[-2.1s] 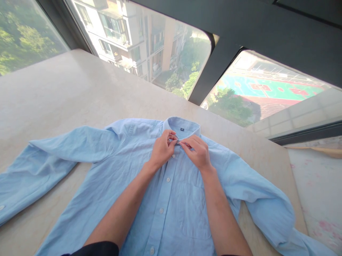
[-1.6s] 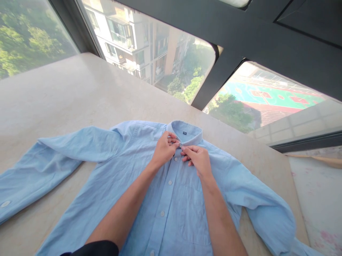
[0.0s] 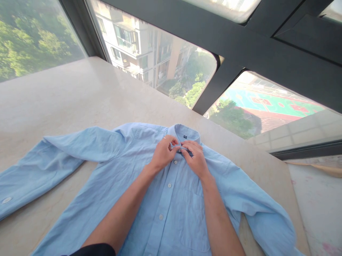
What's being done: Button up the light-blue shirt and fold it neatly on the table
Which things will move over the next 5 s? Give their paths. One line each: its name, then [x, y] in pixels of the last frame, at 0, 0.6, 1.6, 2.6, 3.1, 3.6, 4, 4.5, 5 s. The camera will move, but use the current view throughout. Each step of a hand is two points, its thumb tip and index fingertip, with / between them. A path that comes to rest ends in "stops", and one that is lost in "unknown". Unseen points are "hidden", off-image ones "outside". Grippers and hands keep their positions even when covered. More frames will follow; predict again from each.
light-blue button-up shirt: [161, 213] [162, 213] [161, 213] [161, 213] [162, 212] [162, 212] [162, 212] [161, 211] [164, 198]
left hand: [178, 148]/[177, 145] [178, 152]/[182, 152] [178, 152]/[179, 152] [172, 148]/[182, 142] [171, 139]/[177, 139] [175, 141]/[181, 141] [173, 140]/[181, 134] [173, 141]/[178, 136] [176, 132]/[175, 129]
right hand: [182, 149]/[179, 149] [184, 148]/[180, 149] [184, 149]/[179, 147] [189, 147]/[184, 144] [193, 143]/[191, 144] [190, 143]/[188, 143] [189, 143]/[189, 137] [191, 142]/[189, 140] [196, 136]/[195, 137]

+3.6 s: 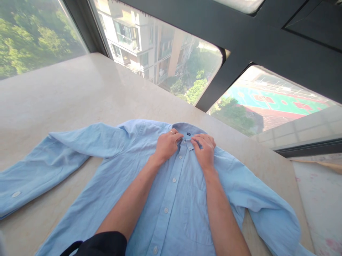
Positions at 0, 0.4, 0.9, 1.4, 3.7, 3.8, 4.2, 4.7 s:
light-blue button-up shirt: [166, 207] [166, 207] [165, 206] [167, 193] stops
left hand: [178, 137]/[184, 138] [176, 137]/[184, 131] [176, 137]/[181, 133] [179, 129]/[178, 126] [159, 123]/[156, 122] [160, 124]/[158, 121] [155, 123]/[155, 126] [153, 122]/[153, 122]
right hand: [193, 140]/[191, 139] [192, 140]/[192, 134] [194, 139]/[192, 137] [199, 133]/[197, 134] unknown

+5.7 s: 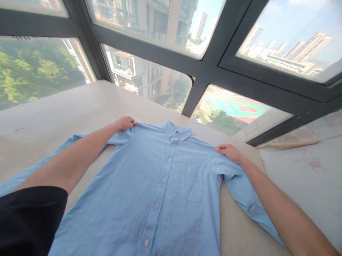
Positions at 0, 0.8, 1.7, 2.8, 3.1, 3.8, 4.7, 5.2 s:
light-blue button-up shirt: [163, 182] [160, 182] [162, 182] [158, 194] [159, 188] [159, 195] stops
left hand: [137, 125]/[132, 128] [142, 116]/[137, 118] [160, 144]/[157, 133] [77, 217]/[73, 203] [117, 251]/[120, 226] outside/[140, 243] [139, 253]/[139, 247] outside/[117, 251]
right hand: [214, 150]/[215, 153] [215, 144]/[215, 145] [195, 166]/[194, 155] [199, 251]/[204, 247] [209, 249]/[209, 243] outside outside outside

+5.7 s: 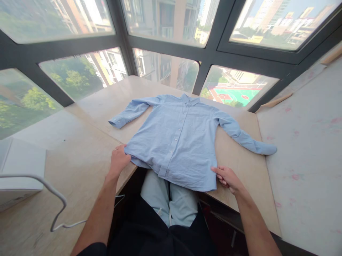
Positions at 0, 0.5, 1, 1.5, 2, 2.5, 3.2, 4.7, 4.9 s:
light-blue button-up shirt: [176, 133] [180, 132] [180, 132] [180, 132] [179, 135] [179, 135] [177, 136] [185, 127] [181, 133]
left hand: [127, 154]/[127, 146] [123, 151]/[127, 144] [122, 158]/[128, 156] [137, 140]/[134, 138] [145, 129]/[142, 127] unknown
right hand: [210, 167]/[219, 175] [220, 161]/[222, 166] [220, 172]/[222, 177] [221, 176]/[224, 183] [219, 179]/[224, 188] [212, 142]/[217, 148] [239, 142]/[240, 133] [323, 103]/[336, 99] [315, 122]/[321, 117]

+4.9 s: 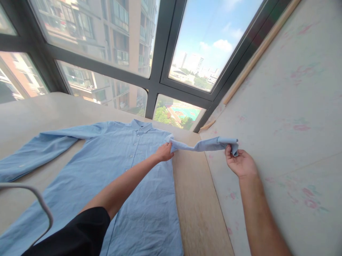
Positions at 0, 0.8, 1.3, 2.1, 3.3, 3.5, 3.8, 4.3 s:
left hand: [173, 153]/[172, 145] [178, 159]/[173, 145] [171, 146]/[171, 144] [135, 152]/[140, 154] [83, 176]/[88, 163] [88, 189]/[88, 183] [110, 170]/[105, 162] [170, 133]/[165, 131]
right hand: [233, 149]/[235, 145] [247, 141]/[250, 140] [245, 143]/[242, 140] [150, 173]/[142, 156] [161, 158]/[164, 152] [165, 159]/[164, 157] [175, 155]/[176, 152] [173, 155]/[171, 154]

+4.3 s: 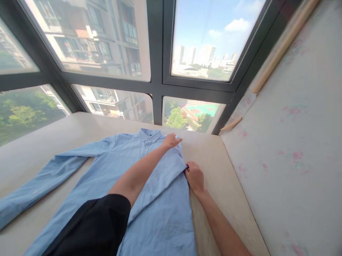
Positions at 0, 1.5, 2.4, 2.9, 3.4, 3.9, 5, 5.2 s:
light-blue button-up shirt: [135, 190] [138, 185] [129, 203] [127, 205] [135, 198] [134, 197] stops
left hand: [182, 140]/[176, 138] [181, 137]/[177, 136] [107, 205]/[101, 202] [99, 216]/[96, 224] [109, 211]/[105, 200] [157, 219]/[154, 195] [183, 192]/[182, 176] [182, 192]/[180, 175]
right hand: [188, 167]/[185, 167] [184, 178]/[177, 172] [186, 176]/[179, 171] [186, 176]/[181, 167] [180, 151]/[179, 144] [171, 147]/[176, 140] [177, 158]/[177, 150] [184, 155]/[184, 148]

